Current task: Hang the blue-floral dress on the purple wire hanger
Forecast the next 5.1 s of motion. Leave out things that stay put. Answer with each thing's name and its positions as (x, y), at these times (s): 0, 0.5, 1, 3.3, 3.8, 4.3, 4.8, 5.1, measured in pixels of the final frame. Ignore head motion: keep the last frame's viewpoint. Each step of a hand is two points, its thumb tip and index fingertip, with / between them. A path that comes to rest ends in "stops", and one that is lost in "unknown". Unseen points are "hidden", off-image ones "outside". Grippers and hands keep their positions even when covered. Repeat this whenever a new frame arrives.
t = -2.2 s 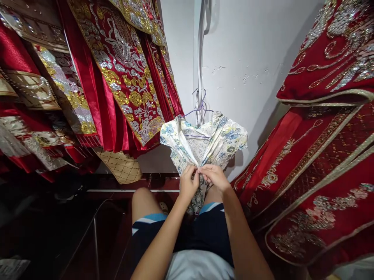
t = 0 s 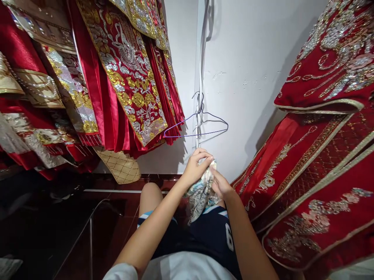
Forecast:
blue-floral dress: (202, 191) (195, 174) (185, 167) hidden (190, 149) (190, 161) stops
left hand: (214, 157)/(214, 160) (179, 174)/(170, 173) (166, 151)/(161, 154) unknown
right hand: (209, 165)/(200, 166) (214, 143)/(214, 139) (209, 137)/(210, 140) unknown

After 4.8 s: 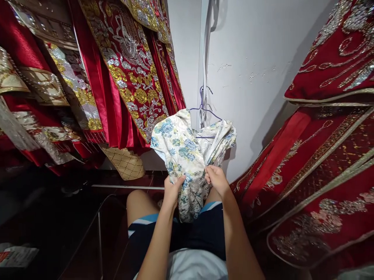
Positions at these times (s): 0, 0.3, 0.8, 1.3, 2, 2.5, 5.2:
blue-floral dress: (191, 159) (191, 158) (201, 156) (207, 154) (198, 158) (209, 159) (194, 190)
purple wire hanger: (202, 118) (201, 119) (204, 109) stops
left hand: (187, 176)/(182, 172) (188, 174)/(179, 162) (206, 172)/(212, 171) (203, 113)/(202, 115) (199, 128)/(199, 129) (208, 144)/(207, 144) (195, 158)/(196, 158)
right hand: (203, 167)/(208, 174) (200, 170)/(202, 178) (201, 176)/(204, 170) (201, 189)/(213, 187) (200, 123)/(201, 124) (212, 108)/(214, 112) (205, 167)/(202, 175)

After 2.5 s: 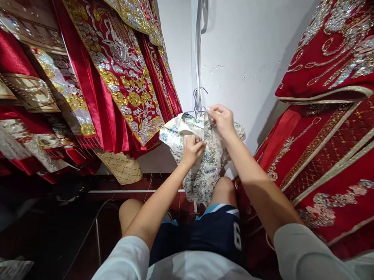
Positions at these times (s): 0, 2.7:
blue-floral dress: (206, 159) (191, 191)
left hand: (204, 144)/(204, 144) (190, 159)/(192, 159)
right hand: (206, 108)/(209, 112) (201, 167)/(199, 175)

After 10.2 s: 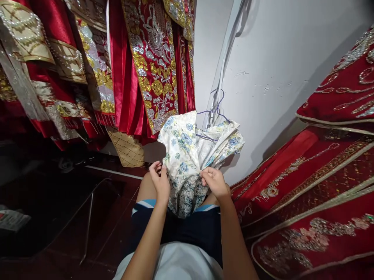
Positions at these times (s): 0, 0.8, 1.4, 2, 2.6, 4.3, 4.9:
blue-floral dress: (192, 161) (206, 155) (209, 159) (204, 162) (208, 159) (188, 179) (189, 202)
left hand: (165, 165)/(163, 162) (207, 175)/(211, 174) (214, 126)/(213, 128) (213, 122)/(213, 124) (213, 129)/(211, 133) (181, 138)/(181, 142) (202, 163)/(198, 168)
right hand: (199, 172)/(203, 179) (204, 180)/(209, 178) (203, 185)/(213, 189) (219, 128)/(219, 119) (215, 121)/(216, 125) (209, 169)/(213, 174) (200, 163)/(202, 166)

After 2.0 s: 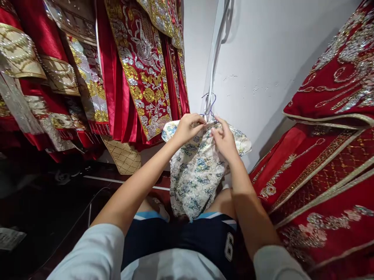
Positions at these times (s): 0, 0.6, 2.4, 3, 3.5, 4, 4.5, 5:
blue-floral dress: (200, 165) (204, 161) (186, 183) (186, 206) (193, 192) (221, 200) (217, 176) (207, 174)
left hand: (205, 125)/(206, 127) (206, 131)/(205, 135) (177, 142)/(177, 146) (198, 166)/(194, 171) (217, 183)/(214, 192) (214, 192)/(209, 201) (206, 177)/(199, 177) (192, 179)/(188, 170)
right hand: (212, 130)/(211, 122) (208, 124)/(209, 128) (205, 171)/(210, 176) (196, 166)/(198, 169) (199, 158)/(199, 165) (232, 185)/(234, 188) (247, 134)/(246, 136) (220, 128)/(223, 131)

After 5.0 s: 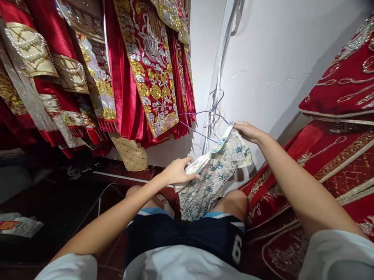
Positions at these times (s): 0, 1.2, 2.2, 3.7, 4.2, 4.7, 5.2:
blue-floral dress: (213, 173) (222, 159) (217, 153) (211, 162) (194, 154) (196, 153) (206, 153)
purple wire hanger: (209, 123) (219, 117) (239, 101) (212, 119) stops
left hand: (198, 177)/(194, 168) (185, 137)/(183, 136) (215, 102)/(208, 105) (195, 155)/(191, 153) (192, 163)/(189, 161) (192, 177)/(192, 170) (206, 187)/(207, 191)
right hand: (227, 126)/(230, 129) (244, 118)/(237, 116) unknown

